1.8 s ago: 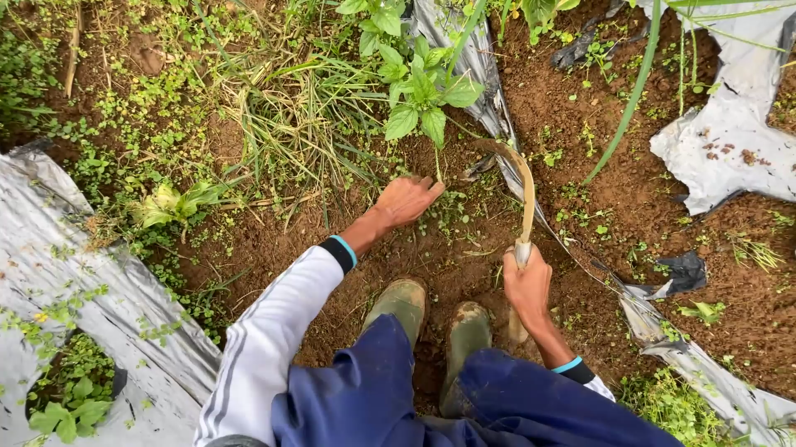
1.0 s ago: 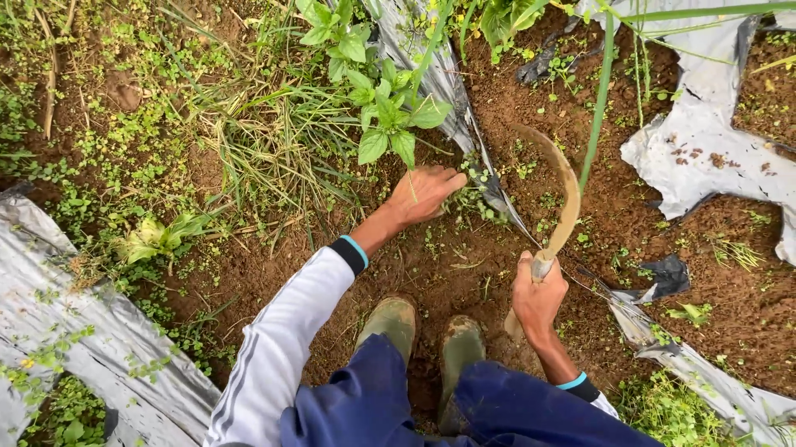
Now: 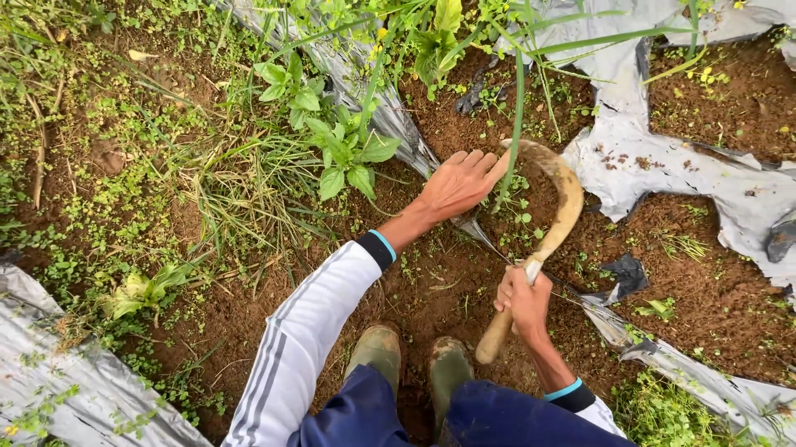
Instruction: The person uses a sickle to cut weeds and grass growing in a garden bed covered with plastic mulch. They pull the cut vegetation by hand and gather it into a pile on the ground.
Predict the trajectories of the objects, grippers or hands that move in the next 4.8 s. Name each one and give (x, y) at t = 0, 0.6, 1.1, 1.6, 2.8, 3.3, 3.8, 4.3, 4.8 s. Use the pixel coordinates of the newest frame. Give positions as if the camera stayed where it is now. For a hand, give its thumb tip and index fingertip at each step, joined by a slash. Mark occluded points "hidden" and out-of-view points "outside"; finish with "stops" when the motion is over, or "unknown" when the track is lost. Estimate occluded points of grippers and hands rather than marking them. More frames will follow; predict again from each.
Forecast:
sickle with wooden handle: (550, 243) (488, 247) (445, 231) (406, 216) (393, 175) (395, 180) (400, 201) (414, 218) (423, 225)
broad-leaved green weed: (346, 154) (346, 154) (303, 150) (314, 161) (316, 154) (311, 158) (298, 184) (287, 215) (282, 248)
left hand: (488, 171)/(511, 151) (355, 208)/(358, 202) (329, 162)/(323, 154) (326, 188)/(326, 184) (331, 151)/(334, 139) (329, 159)/(333, 148) (319, 183)/(326, 174) (310, 219)/(318, 213) (298, 263)/(301, 254)
right hand: (508, 269)/(505, 278) (468, 281)/(469, 297) (436, 265)/(436, 274) (407, 250)/(409, 257) (392, 201)/(397, 206) (393, 214)/(407, 211) (401, 232)/(410, 236) (410, 253)/(415, 253) (409, 258)/(409, 260)

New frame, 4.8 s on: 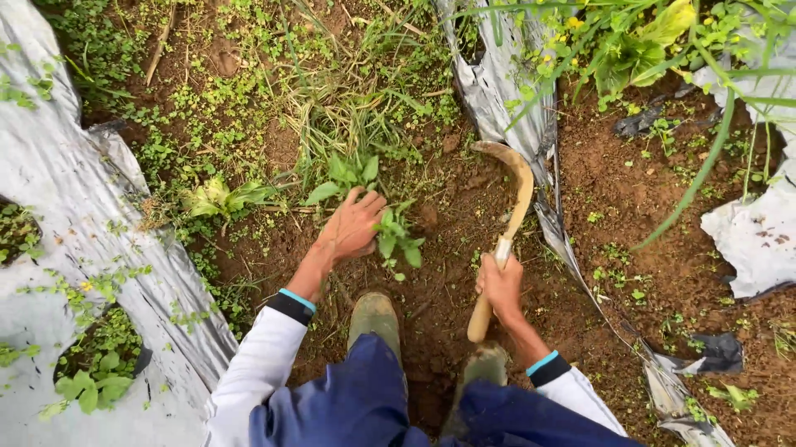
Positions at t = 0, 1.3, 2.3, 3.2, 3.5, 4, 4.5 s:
sickle with wooden handle: (511, 230) (504, 210) (475, 217) (507, 246) (468, 261) (431, 243) (492, 193)
broad-leaved green weed: (364, 207) (381, 242) (403, 226) (386, 218) (383, 213) (271, 207) (267, 212)
left hand: (370, 226)/(376, 219) (405, 291)/(445, 245) (431, 219)/(444, 207) (424, 245)/(444, 201) (419, 240)/(443, 213) (321, 204)/(330, 182) (402, 149)/(422, 110)
right hand: (485, 257)/(484, 259) (479, 233)/(479, 234) (462, 242)/(461, 246) (480, 270)/(482, 281) (451, 290)/(453, 296) (428, 274)/(432, 278) (469, 237)/(468, 243)

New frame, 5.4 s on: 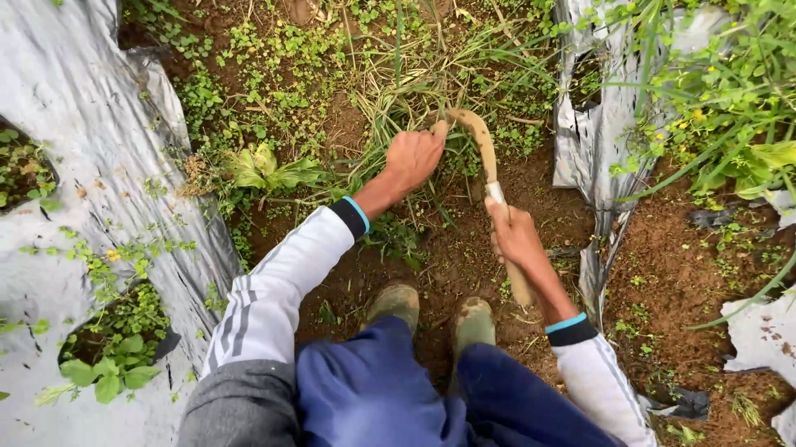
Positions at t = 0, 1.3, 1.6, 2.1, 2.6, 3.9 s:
sickle with wooden handle: (493, 181) (531, 203) (494, 203) (509, 217) (462, 165) (497, 248)
bunch of grass: (404, 147) (414, 170) (412, 171) (410, 218) (384, 173) (406, 239)
left hand: (434, 142)/(431, 138) (445, 193)/(434, 162) (433, 178)/(428, 181) (425, 234)/(423, 222) (386, 170)/(370, 142) (404, 262)/(420, 211)
right hand: (493, 203)/(489, 228) (529, 229)/(523, 246) (497, 227)/(496, 241) (507, 242)/(501, 261) (464, 190)/(467, 206) (500, 266)/(500, 289)

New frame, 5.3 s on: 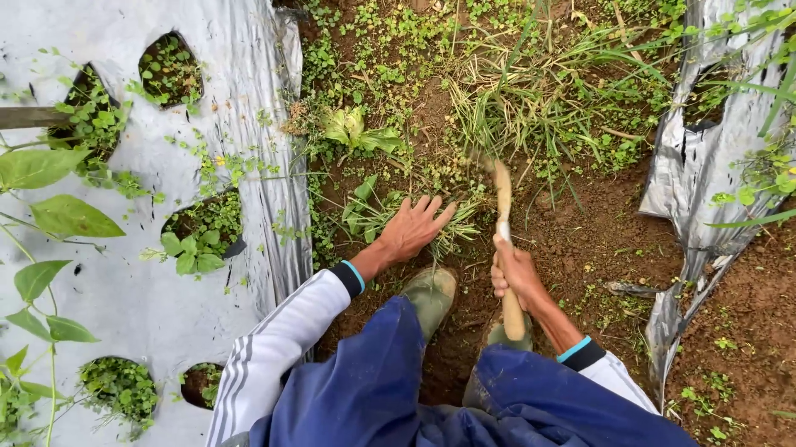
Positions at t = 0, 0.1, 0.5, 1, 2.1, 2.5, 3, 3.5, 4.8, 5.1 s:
sickle with wooden handle: (504, 221) (501, 224) (520, 203) (494, 205) (543, 225) (536, 254) (589, 251) (574, 272) (599, 272) (630, 267)
bunch of grass: (435, 223) (437, 222) (440, 221) (440, 220) (449, 193) (452, 232) (492, 245) (488, 241) (437, 181) (488, 218)
left hand: (418, 235)/(453, 204) (416, 232)/(453, 203) (418, 229)/(452, 205) (422, 223)/(456, 203) (421, 200)/(453, 174) (430, 233)/(453, 222) (469, 239)/(498, 230) (479, 232)/(506, 232) (429, 175)/(445, 169) (475, 213)/(506, 205)
right hand: (501, 239)/(493, 262) (502, 244)/(497, 267) (512, 218)/(504, 239) (488, 219)/(484, 244) (534, 245)/(523, 265) (536, 272)/(534, 297) (579, 269)/(563, 287) (570, 292)/(558, 313) (589, 295)/(581, 315) (600, 282)/(594, 293)

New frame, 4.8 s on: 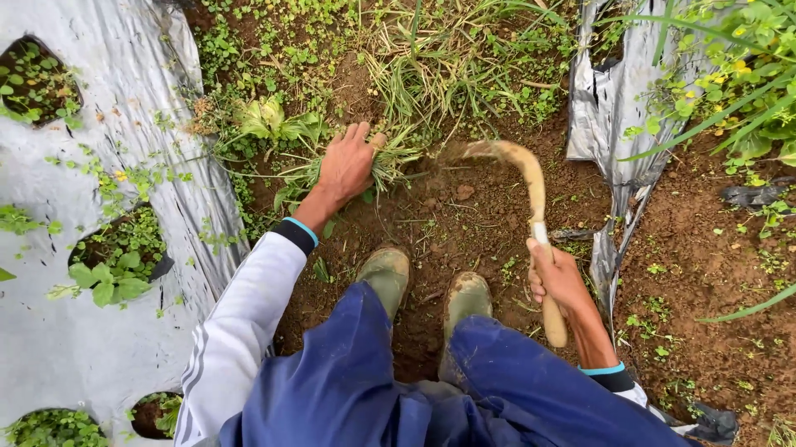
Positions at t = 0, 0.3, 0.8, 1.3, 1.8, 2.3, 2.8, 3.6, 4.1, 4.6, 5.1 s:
sickle with wooden handle: (539, 221) (566, 210) (578, 202) (571, 170) (579, 149) (582, 131) (564, 145) (544, 137) (540, 162) (579, 143) (563, 152)
bunch of grass: (371, 158) (428, 187) (453, 181) stops
left hand: (361, 152)/(377, 144) (415, 184)/(443, 171) (450, 221)/(473, 159) (451, 222)/(470, 159) stops
right hand: (533, 244)/(529, 265) (541, 229)/(537, 242) (550, 219)/(547, 230) (548, 190)/(547, 204) (554, 169)/(554, 185) (554, 150)/(550, 160) (534, 163)/(528, 174) (516, 152)/(511, 167) (514, 180)/(508, 192) (546, 159)/(541, 170) (534, 177)/(529, 185)

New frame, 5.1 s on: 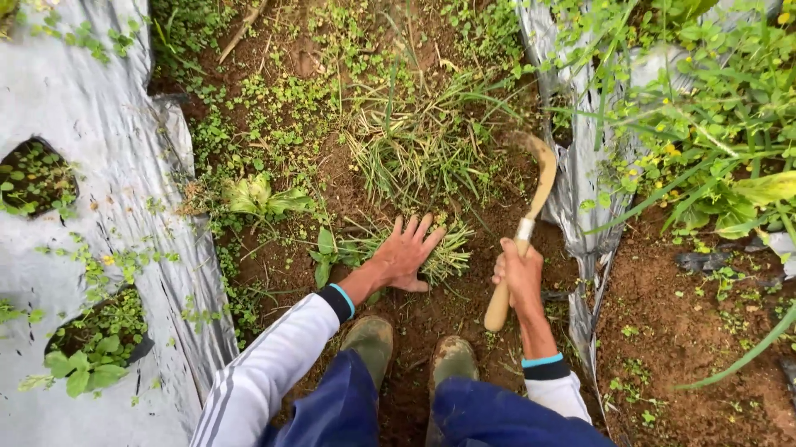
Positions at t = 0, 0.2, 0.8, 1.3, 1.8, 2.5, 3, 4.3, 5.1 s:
sickle with wooden handle: (530, 217) (525, 203) (527, 209) (511, 223) (527, 220) (482, 268) (521, 274) (584, 235) (538, 233)
left hand: (428, 289)/(442, 228) (427, 289)/(445, 227) (428, 290)/(445, 228) (430, 288)/(446, 226) (430, 288)/(447, 227) (435, 253)/(482, 208) (419, 256)/(463, 217) (536, 132)/(533, 87) (442, 144)/(441, 147)
right hand: (505, 241)/(501, 248) (497, 223)/(493, 228) (497, 230)/(495, 239) (487, 250)/(488, 256) (495, 241)/(495, 248) (467, 300)/(471, 307) (498, 302)/(495, 308) (556, 261)/(557, 270) (512, 260)/(512, 270)

